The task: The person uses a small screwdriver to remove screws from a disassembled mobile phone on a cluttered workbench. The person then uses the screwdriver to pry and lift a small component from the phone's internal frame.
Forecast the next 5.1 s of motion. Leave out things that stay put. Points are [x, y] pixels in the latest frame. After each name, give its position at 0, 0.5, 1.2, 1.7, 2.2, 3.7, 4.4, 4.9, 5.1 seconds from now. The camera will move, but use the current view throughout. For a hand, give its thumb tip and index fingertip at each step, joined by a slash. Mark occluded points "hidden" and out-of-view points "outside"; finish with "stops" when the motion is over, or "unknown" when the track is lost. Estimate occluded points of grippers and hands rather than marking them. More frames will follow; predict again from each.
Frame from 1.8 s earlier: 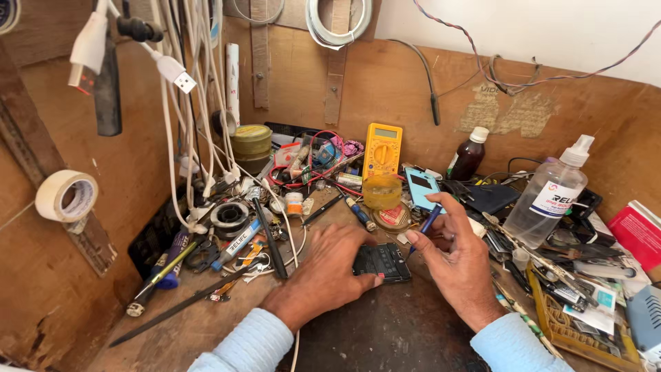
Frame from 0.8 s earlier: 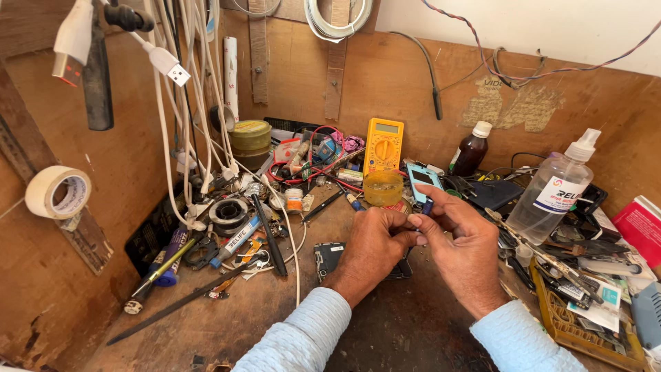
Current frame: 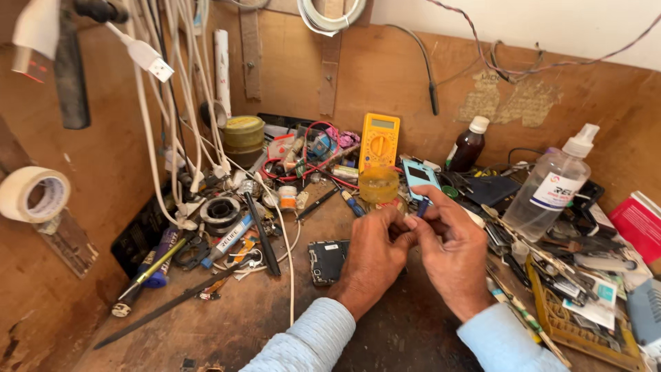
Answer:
opened black mobile phone: [346, 261] [346, 261] [361, 261] stops
small blue screwdriver: [420, 211] [415, 211] [417, 224] [419, 219] [419, 222] [421, 223] [425, 223] [433, 222] [453, 218]
left hand: [416, 230]/[407, 227] [410, 232]/[400, 232] [383, 281]/[357, 237] [381, 279]/[363, 233] stops
right hand: [409, 221]/[416, 197] [406, 222]/[407, 191] [409, 221]/[419, 187] [416, 214]/[419, 184] [419, 220]/[422, 186] [415, 219]/[423, 184] [417, 215]/[430, 183] [434, 224]/[455, 176] [451, 221]/[484, 181]

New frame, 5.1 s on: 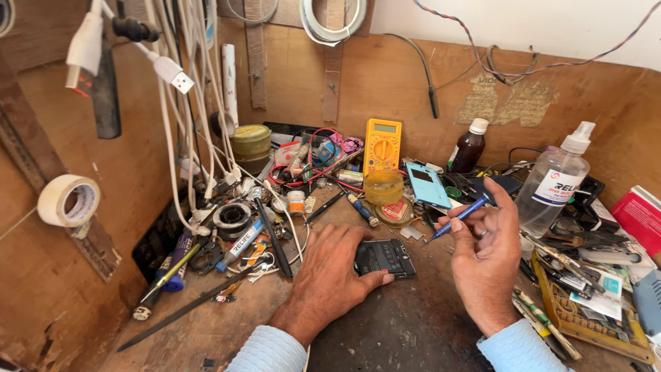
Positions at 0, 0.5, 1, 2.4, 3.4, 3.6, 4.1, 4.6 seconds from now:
opened black mobile phone: [369, 261] [365, 260] [378, 244] [360, 258] [369, 260] [369, 259] [362, 252] [369, 263]
small blue screwdriver: [458, 218] [459, 221] [463, 221] [459, 223] [482, 279] [477, 281] [414, 248] [442, 250]
metal tweezers: hidden hidden hidden hidden [465, 262] [464, 262] [409, 234] [434, 242]
left hand: [389, 281]/[370, 239] [375, 285]/[351, 236] [375, 251]/[379, 224] [363, 240]/[352, 228] [367, 237]/[357, 234] [365, 237]/[356, 234] [356, 227]/[347, 227] [367, 237]/[357, 235]
right hand: [456, 221]/[486, 181] [455, 222]/[486, 189] [461, 222]/[494, 191] [459, 223]/[489, 192] [457, 297]/[469, 289] [453, 295]/[466, 288] [398, 255]/[411, 250] [427, 257]/[435, 252]

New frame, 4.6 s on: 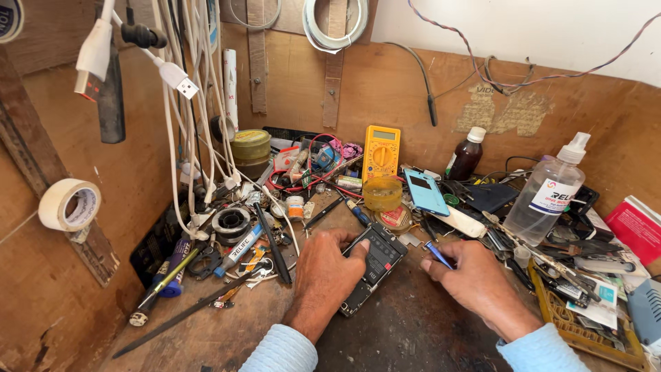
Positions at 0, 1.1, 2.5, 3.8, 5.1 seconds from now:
opened black mobile phone: [367, 269] [374, 272] [376, 274] [365, 284] [358, 289]
small blue screwdriver: [439, 256] [442, 258] [447, 249] [470, 235] [417, 226]
metal tweezers: [431, 248] [426, 250] [465, 298] [492, 304] [492, 304]
left hand: [365, 243]/[355, 241] [373, 248]/[365, 243] [385, 250]/[389, 230] [375, 255]/[379, 237] [372, 264]/[379, 247]
right hand: [424, 263]/[432, 258] [423, 261]/[430, 259] [423, 253]/[420, 261] [476, 225]/[478, 221] [410, 225]/[435, 192]

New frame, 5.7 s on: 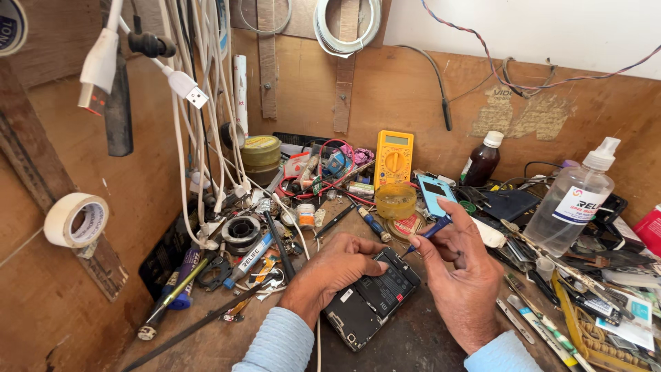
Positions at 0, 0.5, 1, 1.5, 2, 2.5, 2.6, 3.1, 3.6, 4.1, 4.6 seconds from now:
right hand: [417, 241]/[442, 200] [414, 244]/[440, 199] [409, 246]/[443, 201] [414, 249]/[443, 205] [410, 248]/[442, 203] [411, 249]/[441, 206] [415, 251]/[443, 208] [406, 250]/[436, 208] [410, 250]/[438, 210] [412, 247]/[436, 208] [426, 224]/[436, 193]

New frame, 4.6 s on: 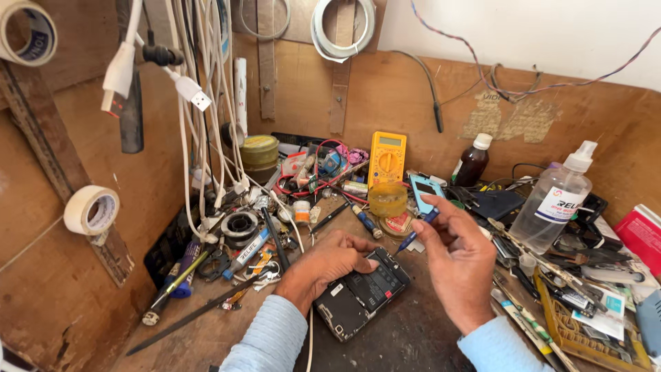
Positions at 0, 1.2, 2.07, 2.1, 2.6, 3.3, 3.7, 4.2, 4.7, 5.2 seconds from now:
opened black mobile phone: [362, 293] [362, 293] [362, 291] [363, 291] [364, 292] [364, 292] [364, 291] [365, 291] [356, 281] [360, 256]
small blue screwdriver: [416, 231] [414, 231] [414, 228] [415, 229] [416, 228] [416, 228] [431, 226] [454, 235] [450, 241] [447, 242]
left hand: [373, 269]/[379, 252] [375, 269]/[385, 252] [375, 268]/[386, 251] [375, 268]/[386, 251] [377, 268]/[386, 251] [377, 269]/[387, 252] [376, 267]/[385, 250] [377, 267]/[386, 252] [376, 259]/[381, 233] [384, 251]/[389, 250]
right hand: [417, 222]/[427, 192] [416, 224]/[423, 191] [411, 228]/[423, 195] [410, 227]/[422, 195] [418, 222]/[426, 188] [417, 223]/[429, 186] [426, 228]/[453, 187] [449, 239]/[478, 200] [444, 243]/[475, 212] [440, 243]/[469, 212]

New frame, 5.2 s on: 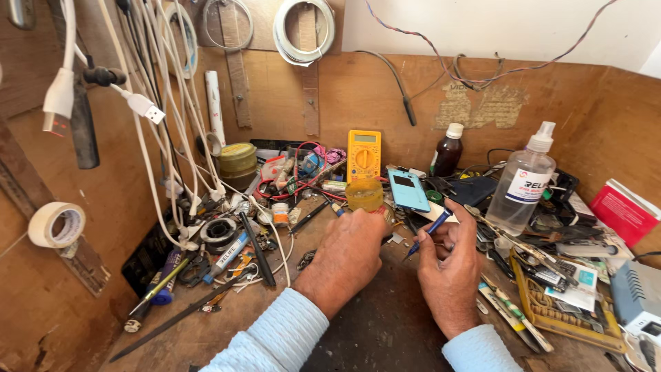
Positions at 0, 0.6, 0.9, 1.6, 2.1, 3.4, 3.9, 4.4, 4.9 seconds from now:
opened black mobile phone: [346, 253] [345, 252] [350, 243] [346, 285] [351, 286] [354, 294] [353, 290] stops
small blue screwdriver: [429, 232] [427, 233] [428, 232] [429, 229] [385, 213] [380, 221] stops
left hand: [369, 247]/[374, 245] [370, 254]/[378, 252] [358, 232]/[367, 206] [358, 262]/[363, 246] [361, 266]/[366, 246] [368, 269]/[371, 248] [365, 266]/[368, 247] stops
right hand: [422, 234]/[448, 201] [421, 233]/[446, 202] [421, 232]/[447, 202] [420, 233]/[446, 191] [376, 218]/[397, 175] [370, 231]/[387, 187] [367, 228]/[387, 187] [378, 206]/[384, 179] [381, 209]/[385, 177]

